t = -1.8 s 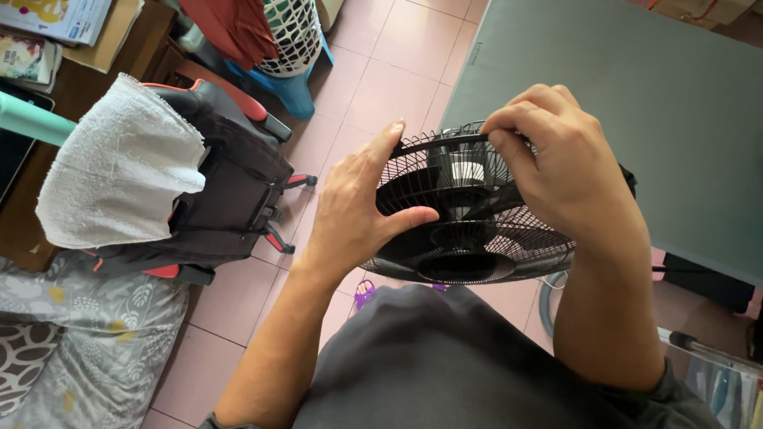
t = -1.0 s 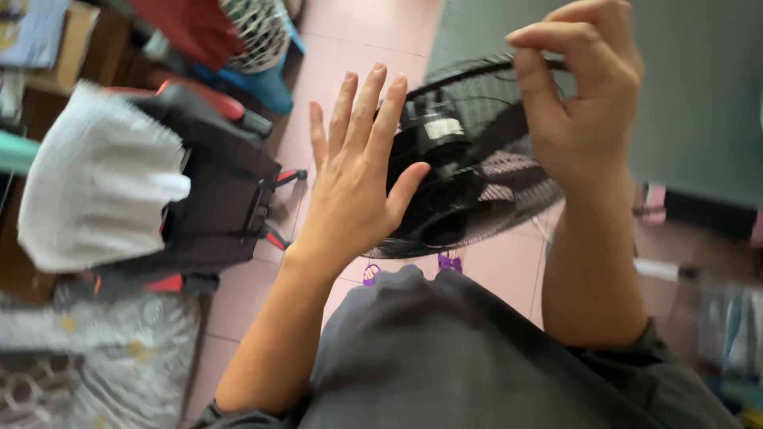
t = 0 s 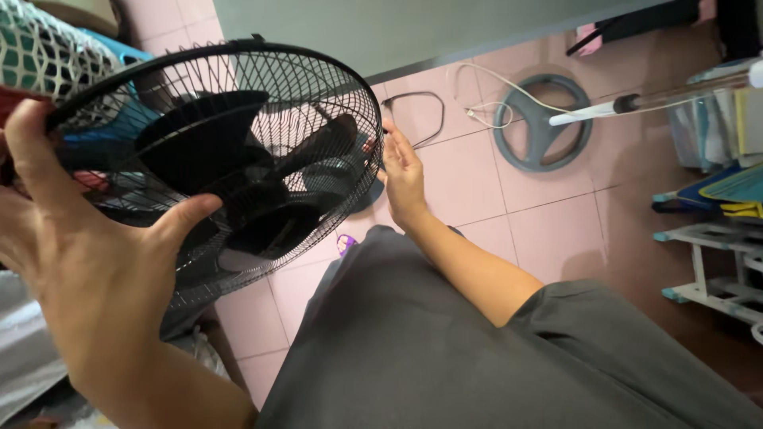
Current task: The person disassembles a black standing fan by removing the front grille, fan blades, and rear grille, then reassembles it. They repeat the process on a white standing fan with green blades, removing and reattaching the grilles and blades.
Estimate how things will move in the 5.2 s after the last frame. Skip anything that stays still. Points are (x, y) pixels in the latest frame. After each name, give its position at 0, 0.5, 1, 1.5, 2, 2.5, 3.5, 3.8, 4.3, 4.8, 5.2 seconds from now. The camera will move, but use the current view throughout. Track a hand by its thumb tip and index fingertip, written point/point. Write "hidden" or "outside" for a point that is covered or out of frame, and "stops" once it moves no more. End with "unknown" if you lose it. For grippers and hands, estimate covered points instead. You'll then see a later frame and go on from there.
left hand: (223, 208)/(33, 123) (227, 209)/(46, 130) (156, 250)/outside (151, 302)/(157, 275) (159, 267)/(192, 237) (144, 276)/(166, 246) (167, 299)/(161, 280) (219, 280)/(140, 292) (213, 280)/(139, 285) (219, 279)/(157, 276) (161, 324)/(118, 316)
right hand: (388, 139)/(383, 121) (385, 140)/(377, 135) (374, 164)/(352, 174) (368, 150)/(348, 156) (351, 160)/(323, 152) (344, 155)/(311, 146) (11, 202)/outside (47, 124)/(75, 99) (73, 96)/(105, 92) (2, 163)/outside (350, 186)/(331, 184)

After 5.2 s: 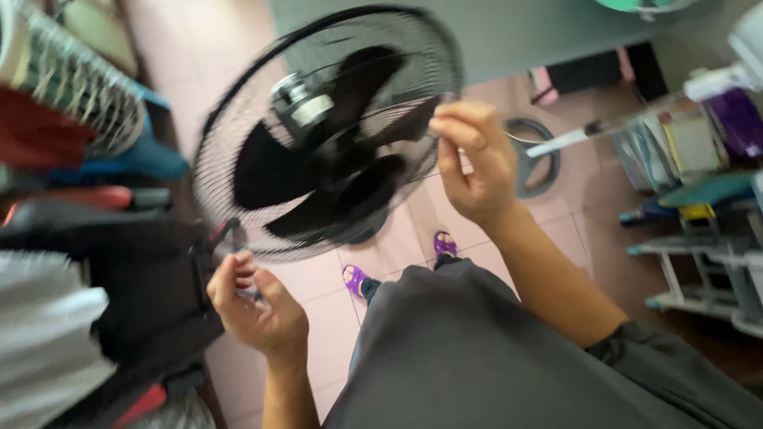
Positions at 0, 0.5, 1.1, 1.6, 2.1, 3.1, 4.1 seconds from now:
white plastic lock nut: hidden hidden hidden (678, 11) (678, 11) (551, 63) (599, 35)
left hand: (263, 266)/(236, 252) (569, 186)/(568, 178) (660, 150)/(654, 148) (604, 35)/(592, 52) (595, 40)/(591, 42) (447, 110)/(437, 108) (502, 88)/(496, 80)
right hand: (442, 135)/(437, 125) (625, 210)/(621, 203) (727, 183)/(722, 173) (743, 125)/(733, 122) (721, 58)/(723, 50) (550, 57)/(552, 58) (717, 4)/outside

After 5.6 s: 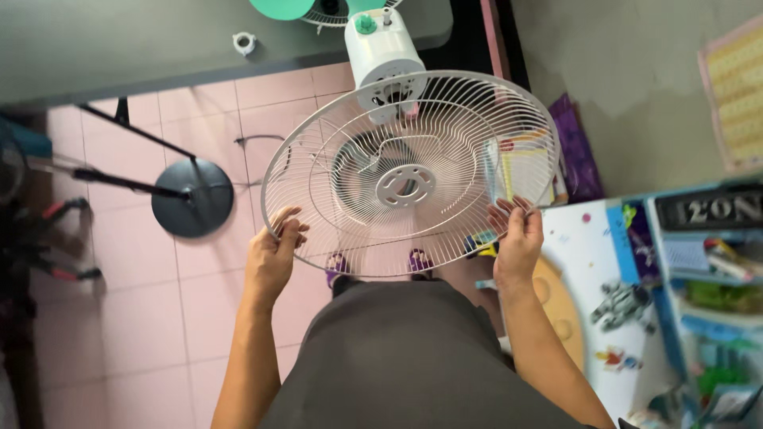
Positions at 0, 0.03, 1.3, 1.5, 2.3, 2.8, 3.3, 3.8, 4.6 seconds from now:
white rear fan grille: (405, 181) (409, 182) (338, 101) (339, 103) (341, 110) (338, 109) (331, 112) (348, 99) (371, 122)
white plastic lock nut: (244, 43) (244, 43) (244, 43) (244, 43) (244, 43) (244, 43) (244, 43) (244, 43) (195, 50)
left hand: (296, 222)/(299, 209) (299, 225)/(302, 212) (241, 158)/(247, 153) (242, 159)/(249, 154) (243, 160)/(249, 156) (240, 160)/(246, 156) (235, 159)/(242, 154) (259, 158)/(263, 149) (222, 69)/(204, 52)
right hand: (519, 209)/(515, 198) (522, 207)/(516, 195) (446, 108)/(444, 97) (447, 107)/(444, 96) (446, 115)/(444, 102) (445, 114)/(453, 97) (334, 141)/(350, 110) (328, 120)/(361, 96) (351, 139)/(376, 117)

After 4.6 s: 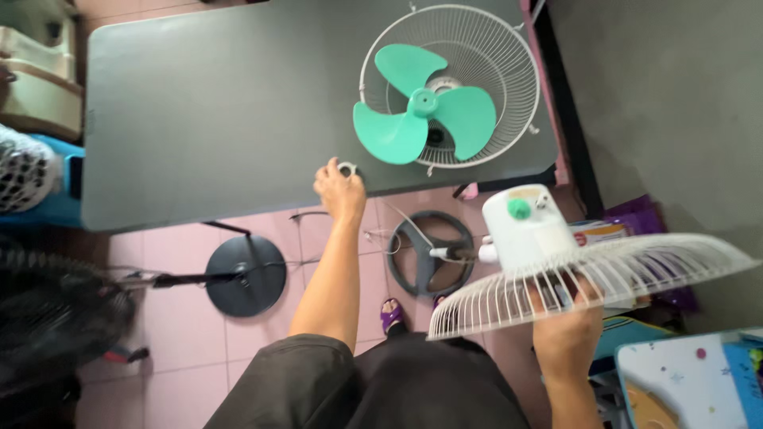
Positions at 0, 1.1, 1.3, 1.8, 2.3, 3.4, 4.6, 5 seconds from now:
white rear fan grille: (566, 280) (553, 285) (551, 284) (496, 265) (503, 268) (492, 262) stops
white plastic lock nut: (346, 170) (377, 215) (383, 233) (469, 325) (490, 299) (503, 319) (495, 287) (489, 284)
left hand: (353, 176)/(336, 159) (389, 217)/(380, 194) (391, 239)/(380, 209) (470, 328)/(460, 302) (457, 280)/(467, 275) (477, 300)/(483, 302) (442, 278)/(451, 283) (454, 269)/(474, 276)
right hand: (530, 290)/(569, 273) (511, 292)/(554, 273) (516, 290)/(551, 276) (491, 281)/(510, 262) (492, 314)/(502, 285) (481, 326)/(514, 294) (476, 286)/(514, 270) (474, 286)/(508, 272)

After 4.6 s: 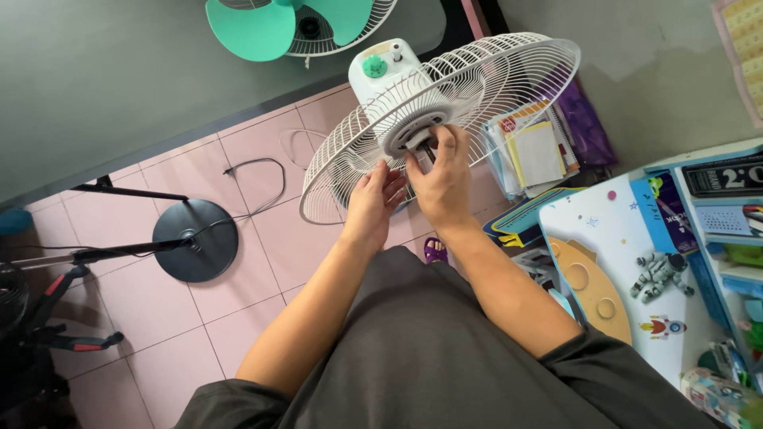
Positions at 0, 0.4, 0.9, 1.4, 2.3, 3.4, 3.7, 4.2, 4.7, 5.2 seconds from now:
left hand: (379, 163)/(391, 168) (385, 146)/(408, 152) (380, 142)/(405, 146) (377, 139)/(408, 140) (381, 140)/(407, 140) (381, 140)/(407, 144) (379, 143)/(407, 146) stops
right hand: (406, 153)/(435, 123) (404, 153)/(430, 127) (401, 154)/(424, 126) (399, 139)/(424, 130) (399, 144)/(425, 127) (401, 148)/(429, 127) (432, 120)/(431, 132) (442, 127)/(425, 139) (431, 124)/(431, 145) (432, 125)/(441, 125)

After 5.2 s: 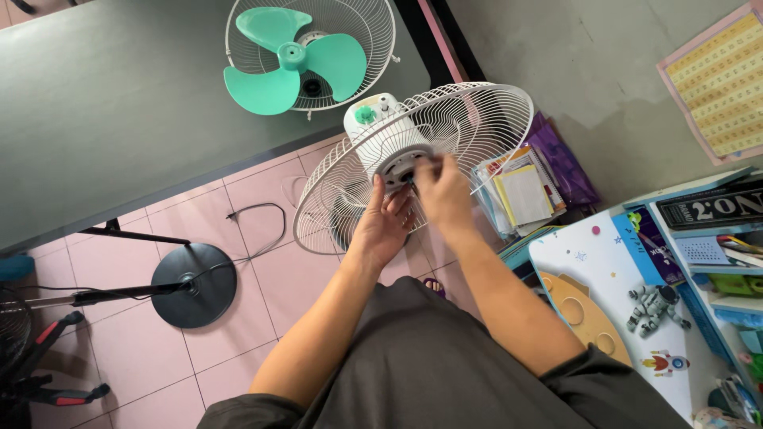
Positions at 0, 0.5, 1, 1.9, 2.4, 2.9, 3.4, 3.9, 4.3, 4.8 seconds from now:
white rear fan grille: (407, 163) (405, 163) (407, 165) (418, 163) (429, 163) (439, 151) stops
white plastic lock nut: (405, 172) (404, 173) (403, 175) (414, 172) (425, 170) (444, 159) hidden hidden hidden hidden
green three-blade fan propeller: (292, 56) (292, 56) (292, 56) (292, 56) (292, 56) (292, 56) (292, 56) (292, 56) outside outside
left hand: (374, 181)/(401, 182) (372, 179)/(403, 182) (375, 180)/(401, 181) (387, 179)/(413, 180) (396, 179)/(424, 183) (410, 216)/(422, 206) (271, 159)/(283, 149) (297, 131)/(297, 133) (306, 127)/(307, 123) (275, 115)/(278, 98)
right hand: (421, 160)/(429, 159) (394, 174)/(418, 169) (389, 184)/(415, 164) (394, 181)/(424, 163) (411, 180)/(440, 158) (447, 187)/(449, 177) (311, 156)/(302, 155) (336, 142)/(342, 145) (338, 132)/(341, 136) (318, 87)/(357, 58)

